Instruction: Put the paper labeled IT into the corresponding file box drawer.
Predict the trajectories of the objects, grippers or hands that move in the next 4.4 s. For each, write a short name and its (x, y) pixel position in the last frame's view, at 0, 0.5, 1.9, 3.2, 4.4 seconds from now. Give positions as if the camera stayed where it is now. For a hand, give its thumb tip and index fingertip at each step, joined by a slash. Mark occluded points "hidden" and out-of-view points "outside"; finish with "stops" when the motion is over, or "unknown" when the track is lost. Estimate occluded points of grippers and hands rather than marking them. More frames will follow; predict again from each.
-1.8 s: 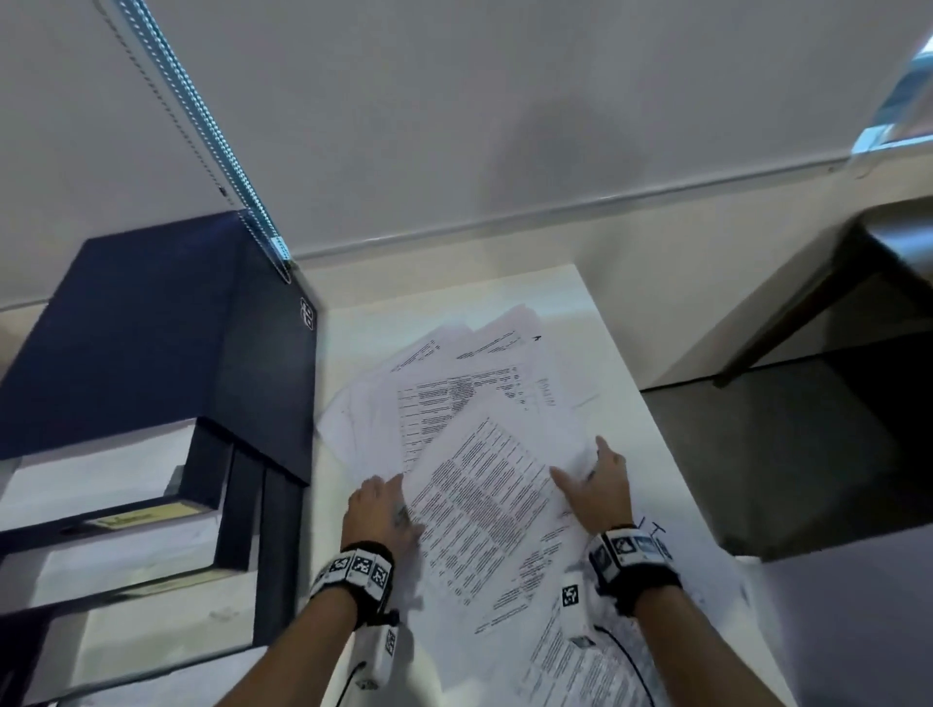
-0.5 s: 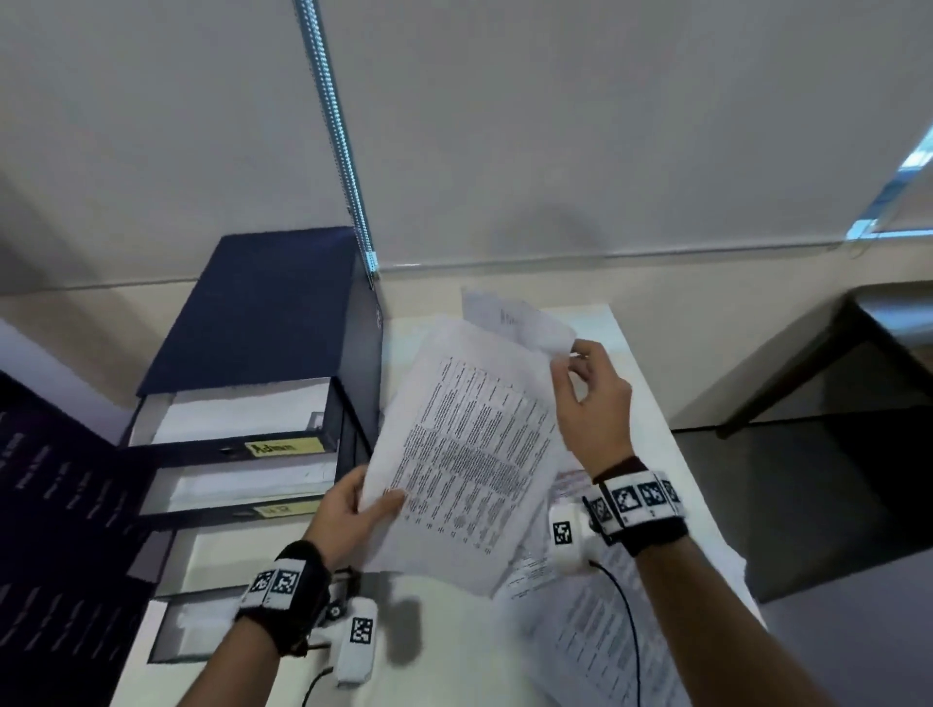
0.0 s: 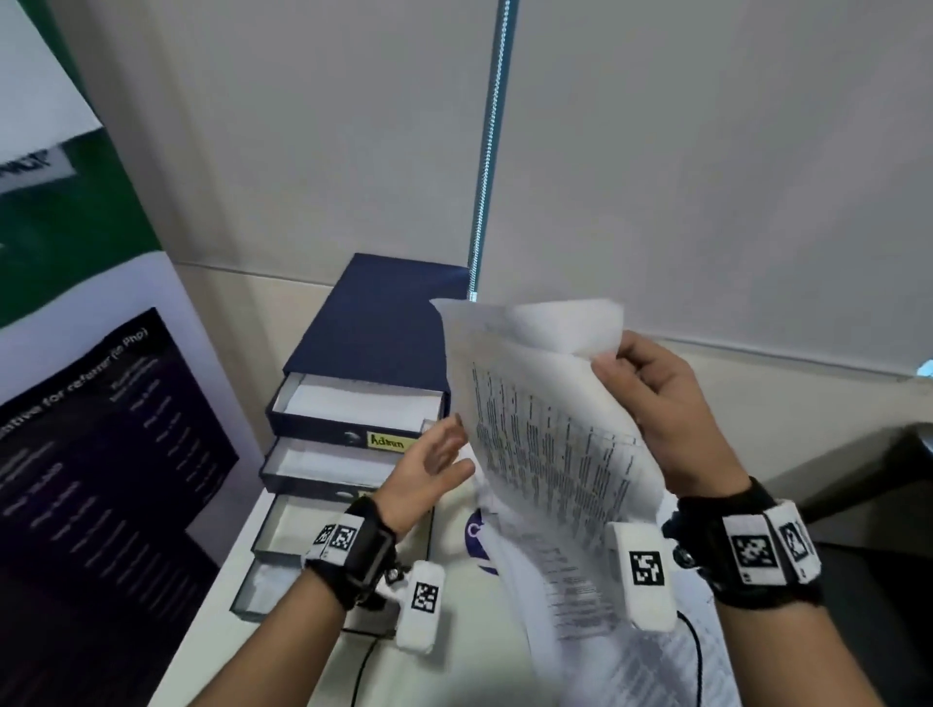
printed sheets with orange ADMIN label: (551, 437) (552, 394) (351, 544) (374, 400) (367, 402)
printed sheets labeled IT: (656, 663) (656, 663) (656, 663) (656, 663) (676, 684)
left hand: (485, 462)/(468, 421) (275, 453)/(228, 408) (235, 510)/(228, 457) (340, 401)/(345, 400) (614, 632)/(608, 635)
right hand: (598, 359)/(581, 360) (615, 310)/(617, 302) (407, 479)/(408, 451) (410, 397)/(408, 399) (700, 694)/outside

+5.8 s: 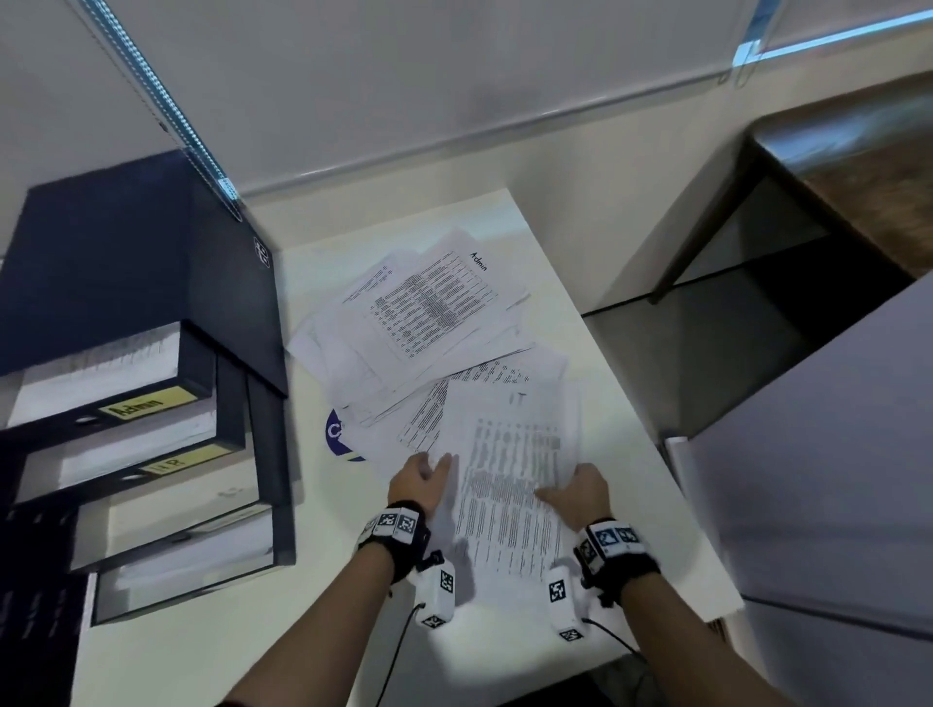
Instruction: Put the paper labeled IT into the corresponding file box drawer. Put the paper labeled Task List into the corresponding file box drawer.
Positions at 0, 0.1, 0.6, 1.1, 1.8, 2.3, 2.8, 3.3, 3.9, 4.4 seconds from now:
printed sheets labeled IT: (507, 488) (494, 495) (333, 472) outside (165, 690) (156, 627) (191, 563) (179, 565) stops
printed sheets labeled Admin: (429, 302) (429, 302) (429, 302) (429, 302) (429, 302) (429, 302) (429, 302) (429, 302) (441, 365) (462, 428)
left hand: (451, 458)/(437, 459) (466, 474)/(440, 465) (236, 468)/(196, 420) outside/(48, 680) (67, 689)/(86, 647) (90, 626)/(86, 595) (131, 589)/(142, 582) (239, 538)/(241, 545) (385, 401)/(369, 386) (417, 484)/(409, 461)
right hand: (536, 491)/(561, 483) (523, 500)/(541, 470) (387, 434)/(395, 366) (197, 644)/(173, 621) (232, 614)/(210, 608) (219, 604)/(215, 597) (246, 546)/(238, 544) (388, 387)/(399, 354) (464, 387)/(509, 363) (500, 426)/(514, 411)

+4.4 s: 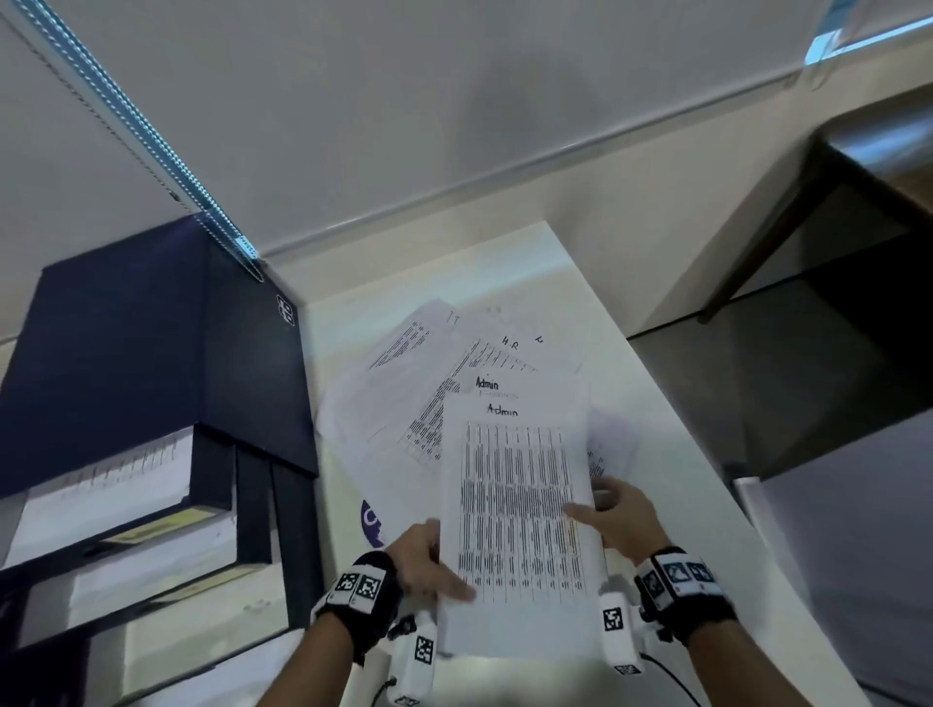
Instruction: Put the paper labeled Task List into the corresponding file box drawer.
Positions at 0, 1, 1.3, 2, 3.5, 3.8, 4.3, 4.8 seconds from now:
printed sheets labeled Admin: (518, 513) (503, 462) (465, 492) (450, 485) (72, 544) (101, 494) (161, 471) (94, 494)
printed sheets labeled HR: (459, 386) (459, 386) (459, 386) (459, 386) (459, 386) (459, 386) (468, 408) (482, 469)
left hand: (473, 600)/(459, 560) (424, 484)/(395, 523) (378, 532)/(360, 500) (296, 573)/(313, 565) outside outside (112, 501)/(128, 496) (423, 510)/(408, 485)
right hand: (565, 514)/(578, 492) (564, 444)/(569, 459) (516, 516)/(516, 500) (479, 552)/(482, 569) (89, 602)/(110, 535) (110, 525)/(137, 501) (433, 472)/(443, 437) (510, 480)/(530, 463)

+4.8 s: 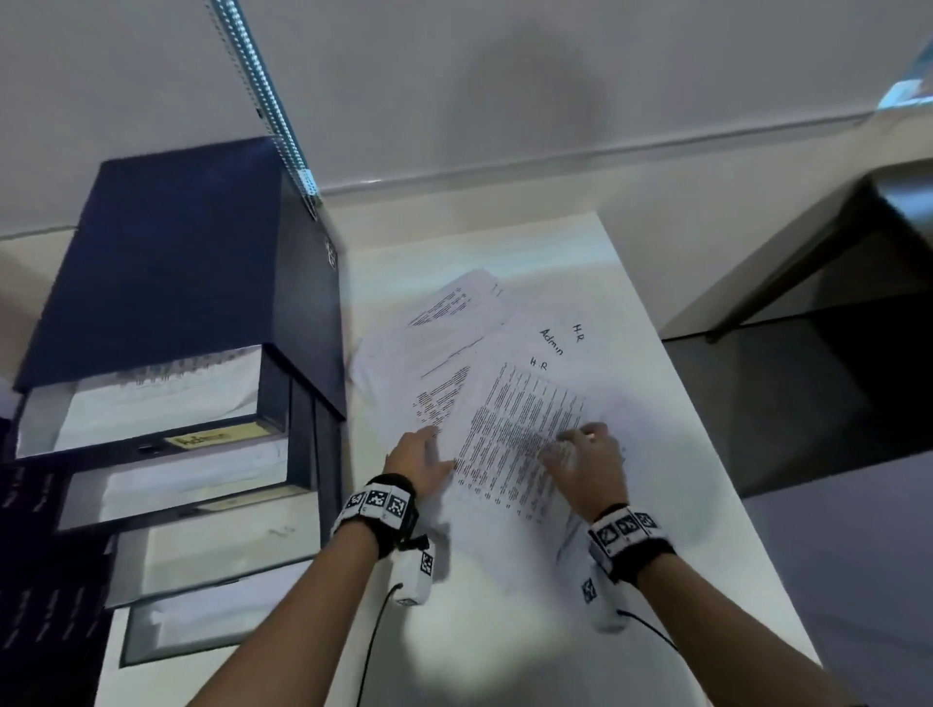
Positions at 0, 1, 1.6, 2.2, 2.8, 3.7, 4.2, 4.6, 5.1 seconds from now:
printed sheets labeled HR: (513, 437) (529, 479) (489, 445) (218, 566) (81, 653) (159, 491) (227, 472) (179, 483) (179, 483)
printed sheets labeled Admin: (518, 350) (518, 350) (518, 350) (518, 350) (518, 350) (518, 350) (504, 394) (493, 479) (492, 489)
left hand: (454, 466)/(439, 441) (477, 466)/(442, 457) (445, 452)/(424, 426) (149, 503)/(131, 466) outside (93, 501)/(104, 495) (203, 487)/(203, 507) (406, 483)/(401, 463) (452, 459)/(410, 437)
right hand: (542, 452)/(560, 439) (567, 497)/(577, 479) (552, 455)/(558, 429) (329, 494)/(354, 384) (202, 587)/(191, 547) (221, 497)/(224, 483) (437, 460)/(449, 422) (526, 488)/(543, 479) (533, 480)/(567, 460)

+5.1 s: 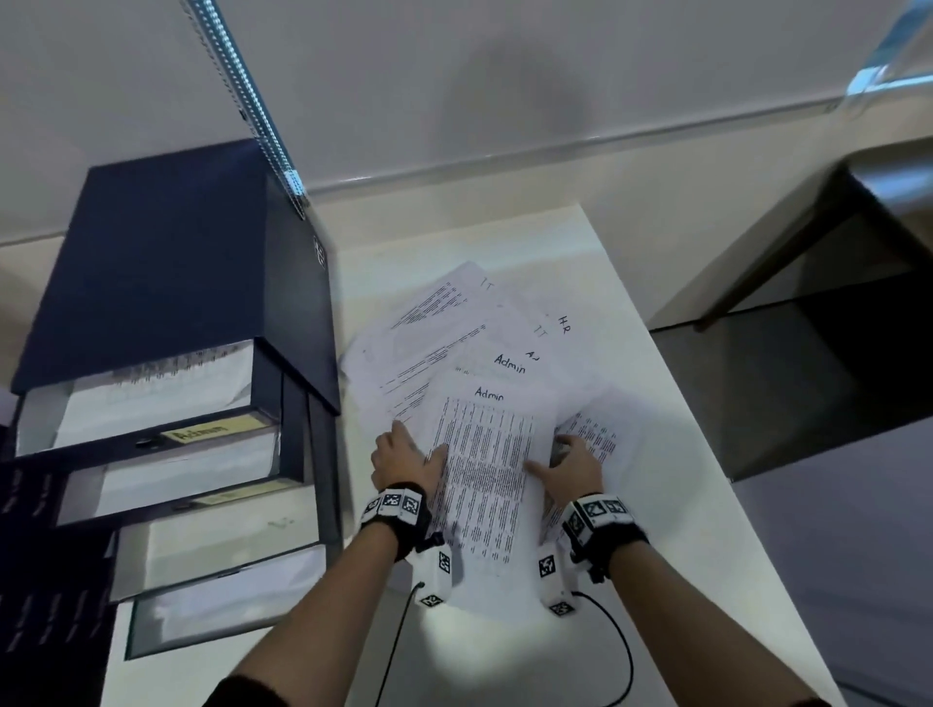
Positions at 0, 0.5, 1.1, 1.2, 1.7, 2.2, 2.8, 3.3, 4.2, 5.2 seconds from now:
printed sheets labeled Admin: (485, 478) (488, 412) (482, 439) (464, 431) (212, 512) (125, 464) (167, 401) (203, 379) (153, 388) (153, 388)
printed sheets labeled Admin: hidden hidden hidden hidden (474, 403) (474, 403) (474, 403) (474, 403) (491, 487) (518, 472)
left hand: (444, 448)/(402, 429) (447, 411)/(420, 393) (416, 440)/(400, 459) (386, 437)/(375, 447) outside outside outside/(7, 468) (73, 415)/(78, 424) (416, 456)/(410, 416) (476, 449)/(458, 417)
right hand: (524, 465)/(556, 445) (550, 392)/(567, 416) (535, 445)/(541, 428) (520, 440)/(526, 417) (243, 488)/(225, 443) (137, 450)/(172, 417) (182, 408)/(188, 374) (194, 385)/(203, 377) (540, 471)/(567, 449) (552, 442)/(562, 445)

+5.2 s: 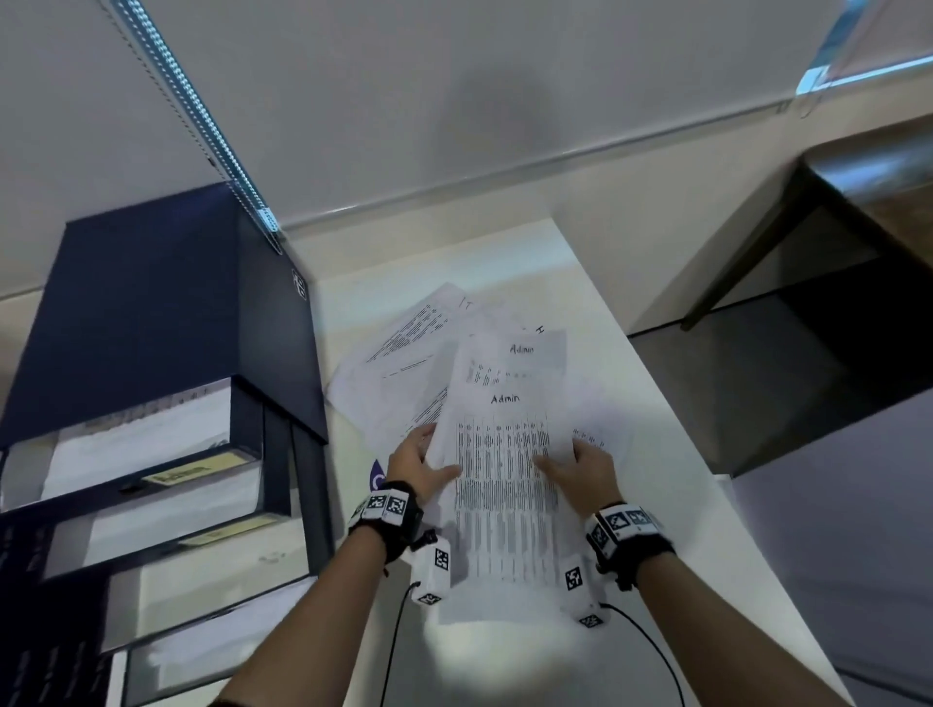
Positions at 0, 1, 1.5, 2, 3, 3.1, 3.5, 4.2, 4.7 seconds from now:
printed sheets labeled Admin: (503, 488) (484, 432) (216, 499) (103, 567) (173, 426) (202, 416) (137, 441) stops
printed sheets labeled IT: hidden hidden hidden (500, 372) (500, 372) (500, 372) (487, 423) (505, 467) (515, 478)
left hand: (462, 468)/(442, 437) (412, 459)/(410, 443) (25, 519)/outside outside (54, 458)/(69, 474) (83, 449)/(81, 478) (240, 427)/(251, 413) (421, 451)/(424, 446) (448, 454)/(438, 444)
right hand: (535, 455)/(545, 457) (542, 480)/(541, 460) (266, 518)/(257, 413) (164, 537)/(140, 518) (159, 409)/(175, 409) (214, 386)/(218, 393) (431, 516)/(422, 477) (522, 462)/(566, 453) (546, 486)/(560, 469)

